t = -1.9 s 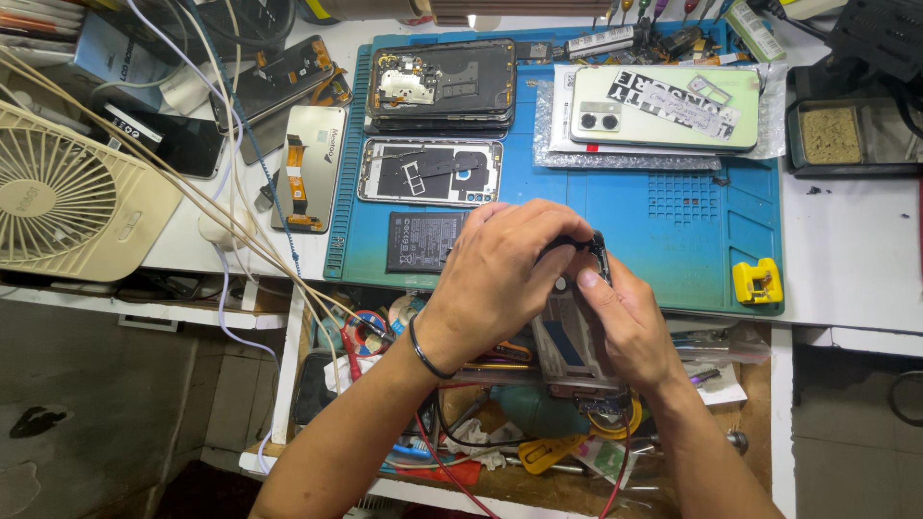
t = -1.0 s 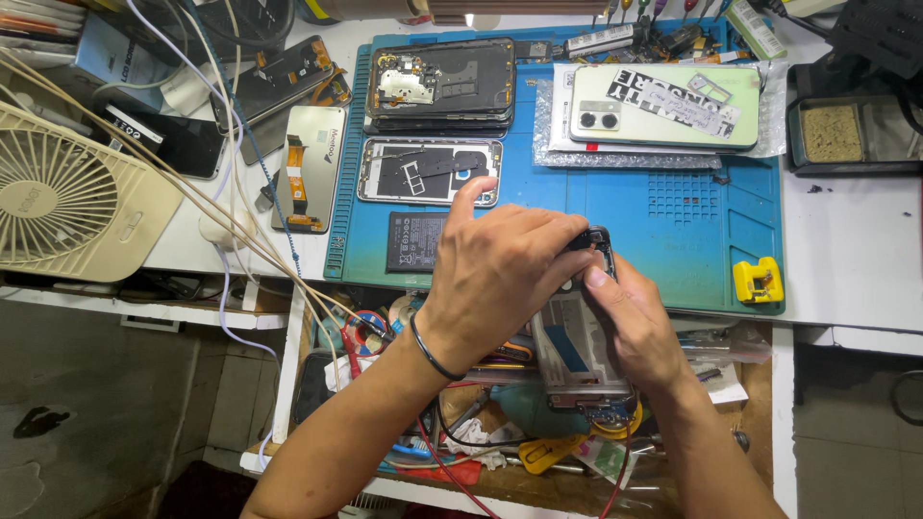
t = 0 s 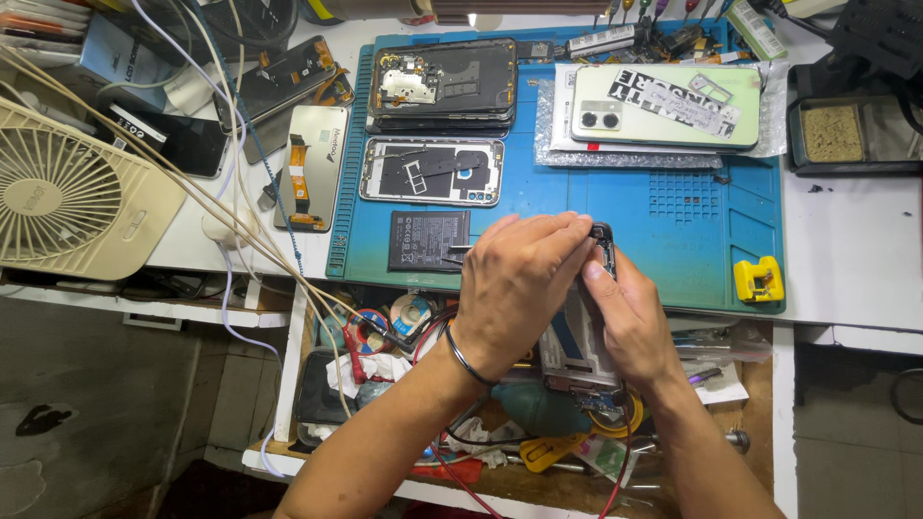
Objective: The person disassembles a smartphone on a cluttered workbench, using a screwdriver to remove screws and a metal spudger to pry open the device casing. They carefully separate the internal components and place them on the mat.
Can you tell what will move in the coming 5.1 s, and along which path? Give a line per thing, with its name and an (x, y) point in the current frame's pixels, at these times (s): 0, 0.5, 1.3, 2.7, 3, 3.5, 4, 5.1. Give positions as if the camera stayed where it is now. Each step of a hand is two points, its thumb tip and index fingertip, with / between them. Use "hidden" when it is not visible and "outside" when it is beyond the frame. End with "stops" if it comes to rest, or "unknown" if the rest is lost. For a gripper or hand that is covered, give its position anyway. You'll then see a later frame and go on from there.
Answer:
opened smartphone chassis with circuit board: (581, 314) (584, 314) (583, 314) (612, 293) (649, 271) (647, 264) (648, 267) (593, 305)
curved metal tweezers: (460, 248) (460, 248) (460, 248) (460, 248) (460, 248) (460, 248) (460, 248) (589, 261)
left hand: (591, 241)/(596, 229) (592, 240)/(595, 228) (590, 239)/(594, 229) (559, 228)/(566, 176) (471, 260)/(471, 222) (505, 357)/(514, 356) (514, 338)/(519, 340) (584, 272)/(595, 248)
right hand: (595, 260)/(559, 269) (593, 258)/(561, 262) (593, 261)/(560, 264) (642, 245)/(605, 233) (687, 231)/(651, 214) (687, 231)/(643, 208) (685, 230)/(650, 211) (616, 253)/(586, 248)

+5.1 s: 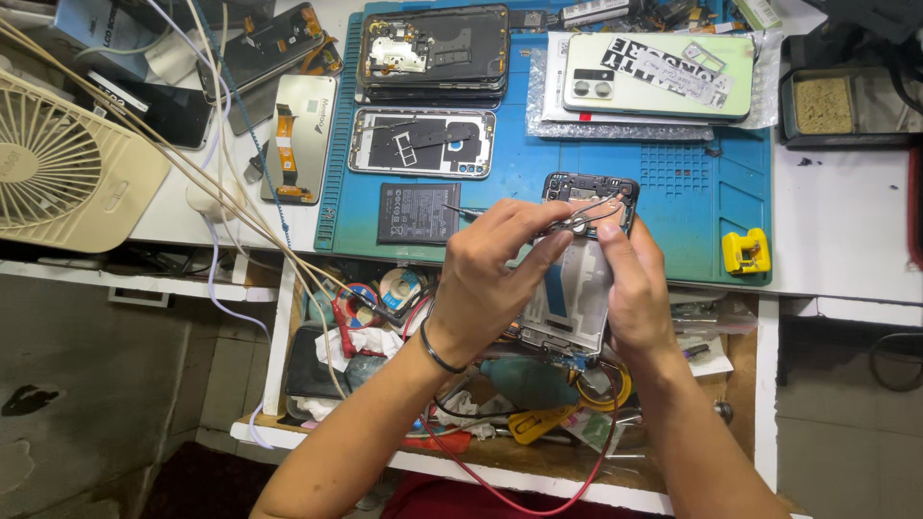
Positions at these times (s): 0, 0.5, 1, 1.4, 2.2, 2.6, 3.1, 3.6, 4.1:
curved metal tweezers: (574, 221) (571, 223) (571, 226) (577, 233) (589, 248) stops
left hand: (570, 233)/(580, 208) (565, 234)/(572, 219) (566, 234)/(573, 227) (580, 245)/(573, 237) (592, 261)/(576, 256) (596, 260)/(580, 262) stops
right hand: (602, 216)/(572, 213) (597, 221)/(575, 220) (594, 220)/(572, 215) (598, 224)/(575, 217) (633, 225)/(599, 237) (630, 216)/(588, 235) (630, 221)/(595, 240) stops

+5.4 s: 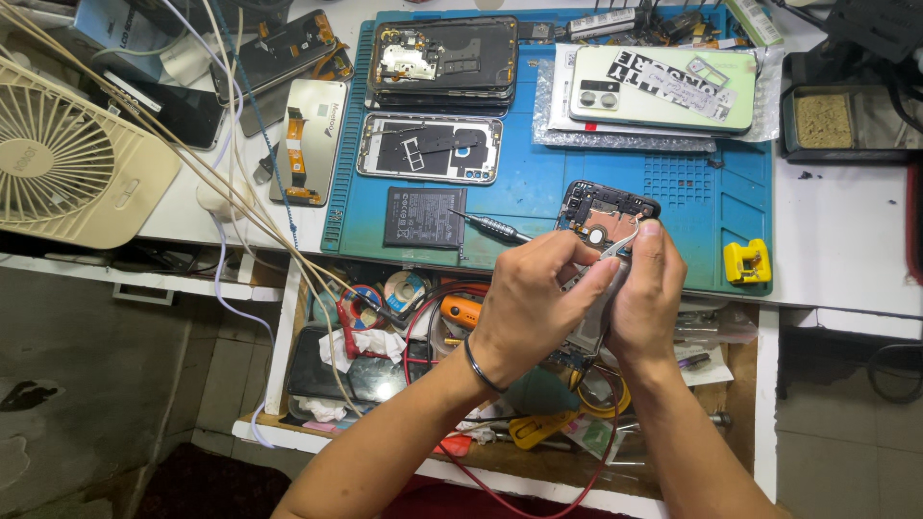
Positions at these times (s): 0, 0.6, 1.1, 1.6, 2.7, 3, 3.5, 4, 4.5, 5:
right hand: (647, 222)/(610, 248) (654, 227)/(620, 251) (654, 226)/(619, 251) (658, 221)/(618, 249) (656, 219)/(618, 250) (651, 215)/(610, 247) (654, 215)/(613, 249) (659, 224)/(625, 254) (654, 213)/(614, 249) (666, 221)/(623, 243)

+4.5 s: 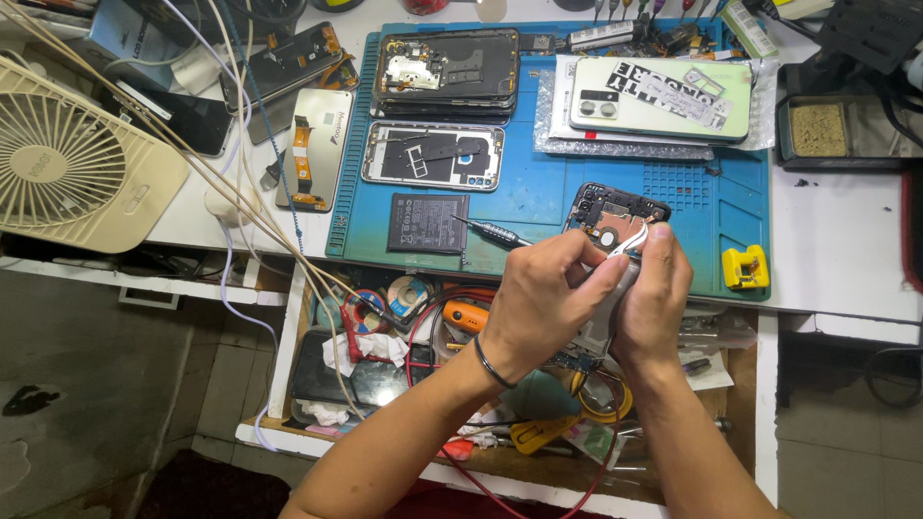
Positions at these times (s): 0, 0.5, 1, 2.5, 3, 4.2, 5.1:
right hand: (653, 217)/(614, 252) (664, 225)/(623, 247) (659, 217)/(614, 249) (662, 219)/(620, 247) (665, 221)/(622, 248) (666, 223)/(625, 248) (669, 222)/(627, 236)

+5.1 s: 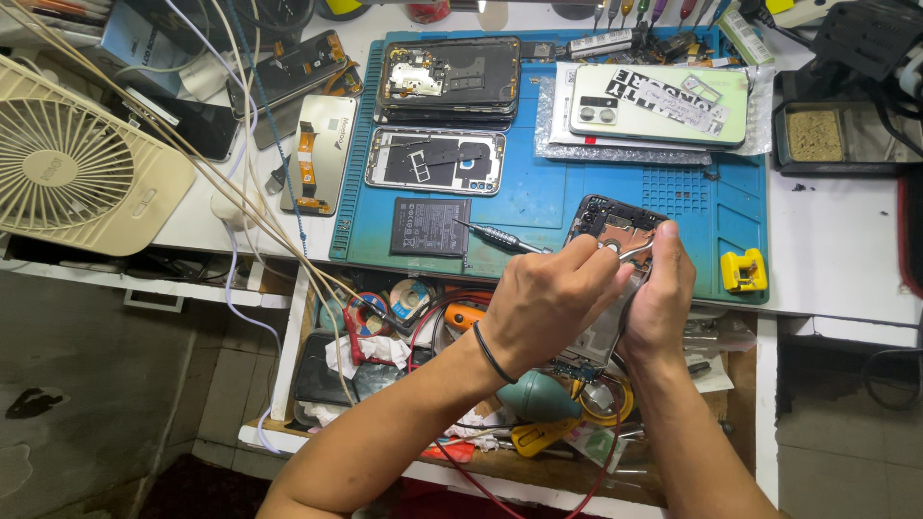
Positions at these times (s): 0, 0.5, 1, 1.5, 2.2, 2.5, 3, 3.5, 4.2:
opened smartphone chassis with circuit board: (609, 278) (608, 279) (606, 278) (609, 279) (609, 277) (608, 278) (589, 298) (575, 314) (570, 320)
curved metal tweezers: (625, 255) (622, 257) (622, 258) (622, 258) (622, 260) (623, 257) (592, 233) (607, 235) (591, 221)
left hand: (608, 266)/(599, 279) (617, 267)/(594, 274) (613, 271)/(598, 282) (620, 267)/(596, 277) (618, 267)/(598, 278) (611, 268)/(599, 276) (602, 247)/(585, 217) (606, 257)/(594, 224) (586, 228)/(580, 221)
right hand: (667, 225)/(625, 239) (667, 217)/(619, 241) (664, 223)/(624, 244) (667, 219)/(623, 248) (667, 216)/(624, 244) (667, 217)/(624, 242) (659, 224)/(598, 227) (639, 238)/(589, 230) (588, 266)/(562, 222)

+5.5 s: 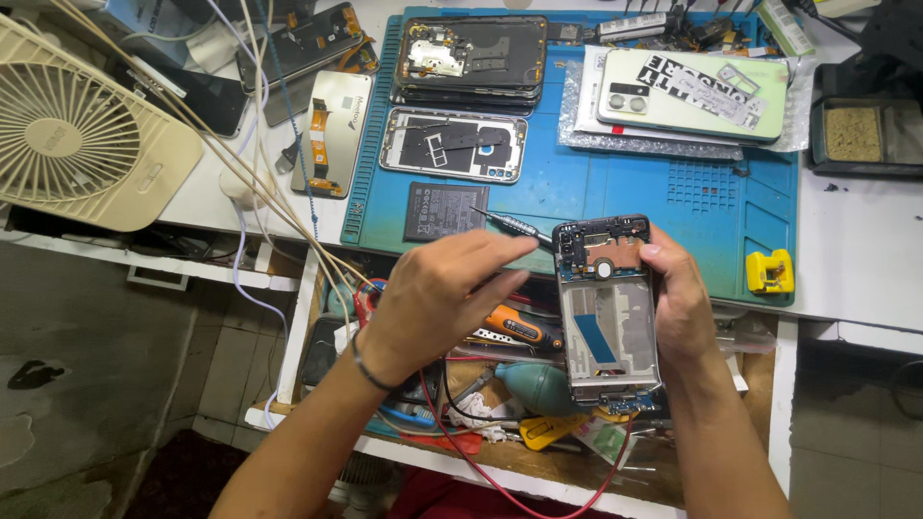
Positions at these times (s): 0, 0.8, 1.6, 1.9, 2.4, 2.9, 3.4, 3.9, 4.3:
left hand: (525, 273)/(538, 244) (578, 238)/(580, 227) (585, 238)/(605, 214) (581, 237)/(607, 215) (580, 233)/(606, 219) (582, 231)/(610, 224) (580, 229)/(611, 217) (583, 235)/(612, 224) (586, 232)/(616, 229)
right hand: (636, 244)/(603, 241) (614, 251)/(590, 264) (630, 245)/(590, 249) (633, 243)/(592, 235) (633, 242)/(592, 235) (631, 242)/(585, 229) (636, 237)/(593, 229) (600, 246)/(587, 243) (605, 249)/(594, 238)

